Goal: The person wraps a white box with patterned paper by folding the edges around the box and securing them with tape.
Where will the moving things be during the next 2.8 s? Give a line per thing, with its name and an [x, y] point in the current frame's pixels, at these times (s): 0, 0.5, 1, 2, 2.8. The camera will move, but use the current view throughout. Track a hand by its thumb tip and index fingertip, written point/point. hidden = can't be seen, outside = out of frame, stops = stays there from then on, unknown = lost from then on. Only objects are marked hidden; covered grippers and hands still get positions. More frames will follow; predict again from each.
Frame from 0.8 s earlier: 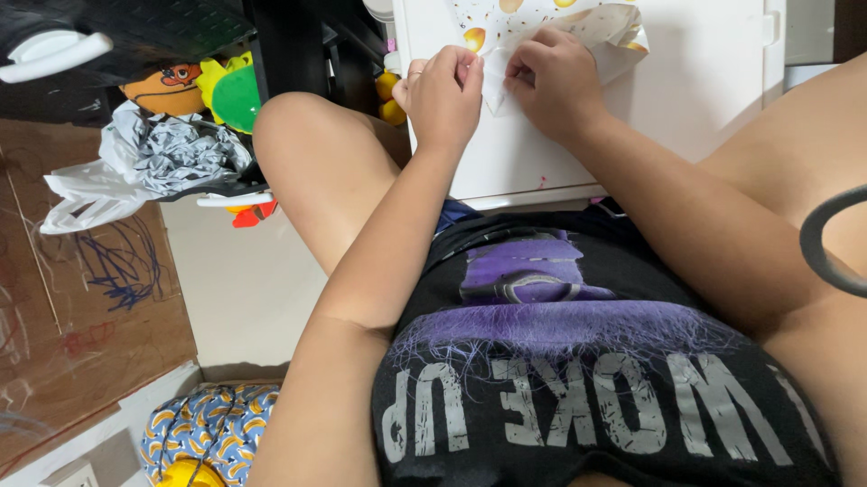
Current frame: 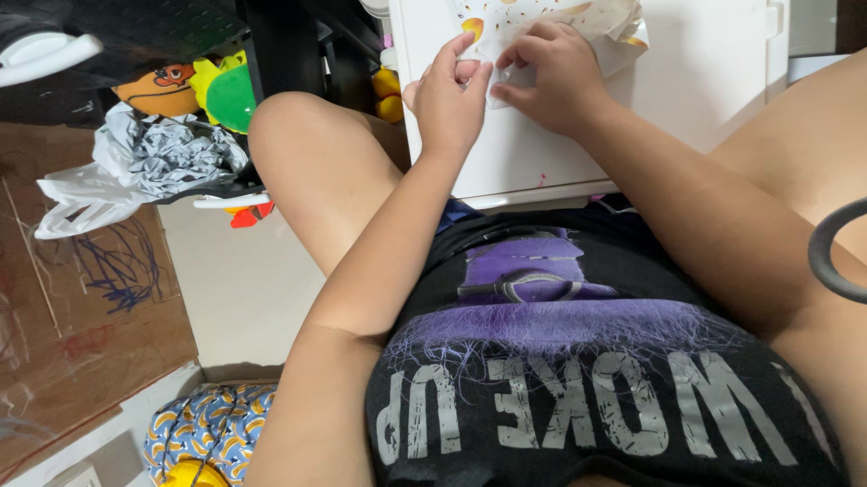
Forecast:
left hand: [487, 68]/[472, 39] [486, 69]/[473, 35] [491, 73]/[475, 23] [501, 91]/[492, 53] [487, 91]/[482, 58]
right hand: [499, 89]/[508, 65] [505, 89]/[510, 67] [504, 78]/[516, 68] [516, 70]/[521, 64] [515, 70]/[521, 63]

